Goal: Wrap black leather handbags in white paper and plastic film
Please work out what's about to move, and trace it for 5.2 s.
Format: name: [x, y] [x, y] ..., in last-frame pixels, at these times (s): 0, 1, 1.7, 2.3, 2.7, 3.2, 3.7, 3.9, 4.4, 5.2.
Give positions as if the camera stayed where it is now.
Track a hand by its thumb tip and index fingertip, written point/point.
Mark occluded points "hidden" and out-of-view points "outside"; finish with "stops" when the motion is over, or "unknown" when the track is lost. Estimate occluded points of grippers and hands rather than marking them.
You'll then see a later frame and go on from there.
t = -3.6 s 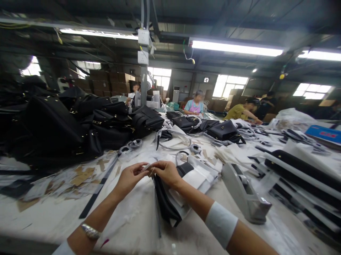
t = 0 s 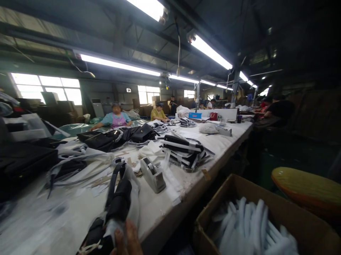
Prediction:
wrapped black handbag with coiled straps: [182, 144] [179, 146] [186, 155] [185, 157] [184, 154] [185, 155] [184, 156] [184, 156] [183, 156] [185, 154]
small white paper strip: hidden hidden hidden hidden [180, 134] [180, 134] [180, 134] [180, 133] [173, 132] [171, 148]

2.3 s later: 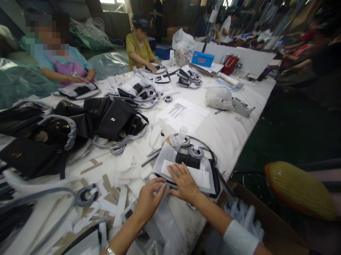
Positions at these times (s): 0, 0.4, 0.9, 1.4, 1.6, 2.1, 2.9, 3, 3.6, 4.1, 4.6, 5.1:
small white paper strip: hidden [181, 134] [181, 134] [181, 134] [182, 132] [172, 143] [169, 176] [169, 178] [165, 183] hidden hidden hidden
left hand: [165, 185]/[167, 192] [167, 189]/[166, 166] [166, 184]/[169, 178] [164, 185]/[169, 178] [164, 185]/[169, 178] [163, 182]/[169, 177] [161, 182]/[167, 179] [160, 183]/[166, 180] [156, 189]/[162, 185] [155, 189]/[162, 191] [156, 189]/[161, 190] [158, 190]/[164, 188]
right hand: [166, 191]/[167, 167] [168, 184]/[167, 169] [168, 184]/[168, 169] [178, 163]/[177, 155] [182, 136]/[187, 130] [170, 149]/[169, 148] [171, 180]/[163, 178] [171, 180]/[164, 179] [169, 187]/[162, 184] [166, 187]/[162, 185] [165, 181]/[162, 181] [166, 179]/[164, 180]

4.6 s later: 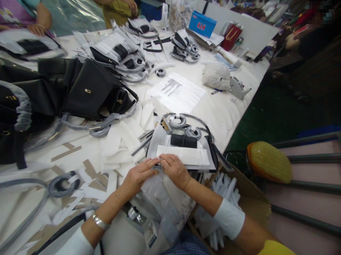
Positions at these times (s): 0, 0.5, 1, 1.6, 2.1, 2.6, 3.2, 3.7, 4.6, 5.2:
left hand: [152, 173]/[159, 173] [155, 174]/[162, 171] [155, 173]/[161, 170] [158, 176]/[165, 173] [160, 162]/[166, 159] [163, 154]/[163, 147] [166, 149]/[164, 143] [164, 160]/[171, 152] [168, 160]/[170, 151] [170, 162]/[170, 153]
right hand: [162, 164]/[158, 164] [162, 162]/[161, 162] [164, 163]/[161, 163] [163, 161]/[162, 161] [170, 165]/[162, 150] [169, 154]/[173, 142] [170, 148]/[173, 136] [170, 147]/[174, 135] [151, 221]/[148, 221] [140, 220]/[141, 230]

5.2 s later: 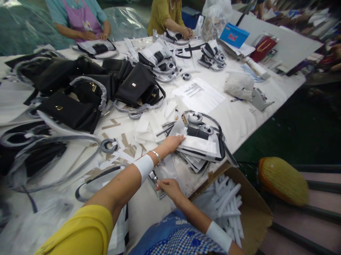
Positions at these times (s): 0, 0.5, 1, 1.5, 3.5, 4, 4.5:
right hand: [157, 180]/[155, 188] [161, 192]/[160, 199] [163, 198]/[163, 205] [163, 196]/[165, 204] unknown

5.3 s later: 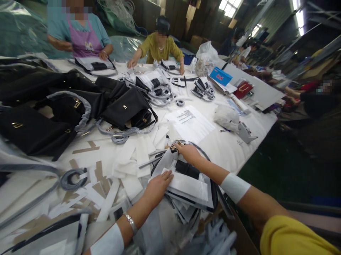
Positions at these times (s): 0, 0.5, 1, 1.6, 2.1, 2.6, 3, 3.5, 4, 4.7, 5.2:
black handbag wrapped in white paper and film: [53, 238] [53, 238] [53, 238] [53, 238] [53, 238] [53, 238] [53, 238] [53, 238] [53, 238] [53, 238] outside
wrapped black handbag with coiled straps: [185, 178] [184, 180] [184, 180] [184, 179] [183, 178] [183, 177] [184, 177] [187, 174] [190, 173] [193, 173] [193, 173]
left hand: [164, 182]/[174, 176] [162, 185]/[173, 178] [162, 185]/[173, 177] [163, 183]/[174, 176] [165, 183]/[174, 176] [164, 182]/[174, 174] [163, 178]/[162, 165] [169, 165]/[166, 155] [171, 188]/[175, 175] outside outside
right hand: [181, 152]/[174, 146] [170, 166]/[173, 161] [170, 165]/[174, 166] [170, 163]/[171, 161] [170, 160]/[170, 158] [170, 160]/[172, 158] [203, 170]/[202, 163] [215, 190]/[216, 182] [200, 217]/[198, 202] outside outside

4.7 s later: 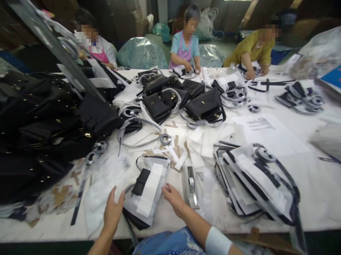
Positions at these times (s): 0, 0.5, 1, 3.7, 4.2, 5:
black handbag wrapped in white paper and film: [147, 191] [142, 193] [211, 173] hidden hidden [231, 244]
black leather handbag with gold clasp: [157, 108] [157, 108] [157, 108] [152, 104] [147, 140] [135, 236]
left hand: [123, 190]/[117, 187] [121, 202]/[123, 200] [195, 150]/[181, 135] unknown
right hand: [162, 186]/[163, 183] [153, 180]/[155, 177] [244, 190]/[242, 175] [157, 102]/[161, 102] unknown

